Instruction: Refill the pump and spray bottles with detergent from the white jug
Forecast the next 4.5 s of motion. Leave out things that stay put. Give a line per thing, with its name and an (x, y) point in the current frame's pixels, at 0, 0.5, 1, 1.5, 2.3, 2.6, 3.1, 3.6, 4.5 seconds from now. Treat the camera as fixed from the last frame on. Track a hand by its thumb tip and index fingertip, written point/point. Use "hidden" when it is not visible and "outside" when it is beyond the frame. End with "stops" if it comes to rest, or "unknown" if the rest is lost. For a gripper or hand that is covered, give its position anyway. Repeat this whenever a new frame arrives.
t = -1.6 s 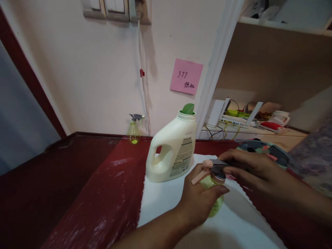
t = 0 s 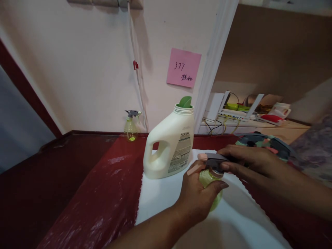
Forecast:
left hand: (225, 184)/(221, 167) (227, 186)/(223, 162) (226, 184)/(223, 167) (231, 185)/(225, 163) (236, 177)/(223, 162) (223, 170)/(229, 167) (226, 172)/(230, 164) (225, 172)/(228, 166) (236, 181)/(225, 164)
right hand: (217, 164)/(218, 168) (218, 164)/(215, 167) (219, 163)/(217, 166) (221, 164)/(217, 166) (222, 164)/(220, 168) (224, 165)/(218, 166) (222, 165)/(220, 169) stops

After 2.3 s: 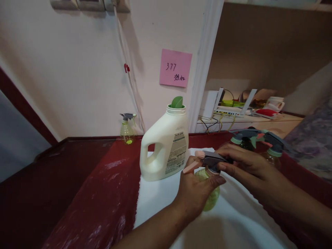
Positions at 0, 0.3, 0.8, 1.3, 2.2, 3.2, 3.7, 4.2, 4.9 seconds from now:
ribbed yellow-green spray bottle: (209, 190) (209, 190) (210, 191) (210, 190) (210, 190) (210, 191) (210, 191) (208, 190) (262, 174)
gray and peach spray head: (210, 160) (212, 160) (210, 160) (210, 160) (210, 160) (210, 161) (212, 162) (204, 159) (282, 145)
left hand: (230, 176)/(218, 161) (217, 169)/(223, 165) (220, 171)/(224, 162) (219, 171)/(222, 164) (230, 179)/(219, 162) (219, 172)/(220, 163) (211, 167)/(221, 159) (206, 167)/(211, 168) (207, 168)/(204, 163)
right hand: (215, 163)/(214, 167) (218, 164)/(212, 165) (216, 164)/(214, 168) (216, 164)/(213, 168) (215, 165)/(210, 165) (216, 165)/(209, 163) (218, 168)/(211, 151) (207, 210)/(201, 172) (260, 178)/(268, 164)

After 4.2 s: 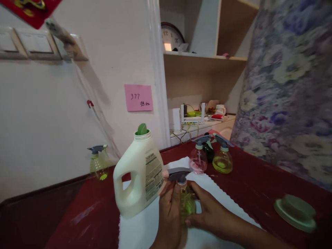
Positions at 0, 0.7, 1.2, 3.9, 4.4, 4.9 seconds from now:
ribbed yellow-green spray bottle: (187, 204) (222, 171) (229, 171) hidden (228, 173) (228, 173)
gray and peach spray head: (178, 174) (228, 145) (232, 145) hidden (227, 148) (227, 148)
pale yellow spray bottle: (100, 167) (100, 167) (100, 167) (99, 170) (61, 191) outside
gray and pale green spray head: (97, 149) (97, 149) (97, 149) (98, 152) (46, 163) outside
left hand: (178, 182)/(185, 180) (180, 183)/(180, 177) (183, 183)/(181, 179) (104, 165)/(99, 163) (73, 181)/(62, 176) outside/(68, 209)
right hand: (188, 226)/(178, 188) (220, 177)/(223, 162) (226, 173)/(233, 161) unknown

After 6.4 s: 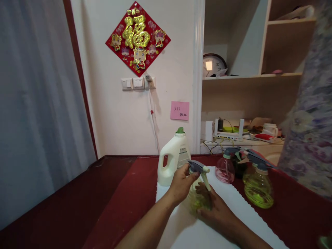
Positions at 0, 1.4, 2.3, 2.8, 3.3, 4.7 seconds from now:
white detergent jug: (175, 157) (175, 157) (175, 157) (175, 157) (178, 161) (165, 174)
pale yellow spray bottle: (199, 196) (203, 195) (202, 192) (202, 188) (204, 189) (205, 189)
gray and pale green spray head: (198, 169) (150, 135) (126, 191) (139, 190) (139, 190) hidden
left hand: (202, 172)/(200, 170) (152, 136)/(154, 140) (122, 182)/(121, 178) (162, 161)/(160, 153) (170, 152)/(167, 152) (157, 169)/(168, 157)
right hand: (197, 208)/(195, 184) (201, 206)/(202, 183) (201, 205)/(201, 182) (203, 202)/(202, 178) (199, 197)/(203, 175) (202, 196)/(203, 175)

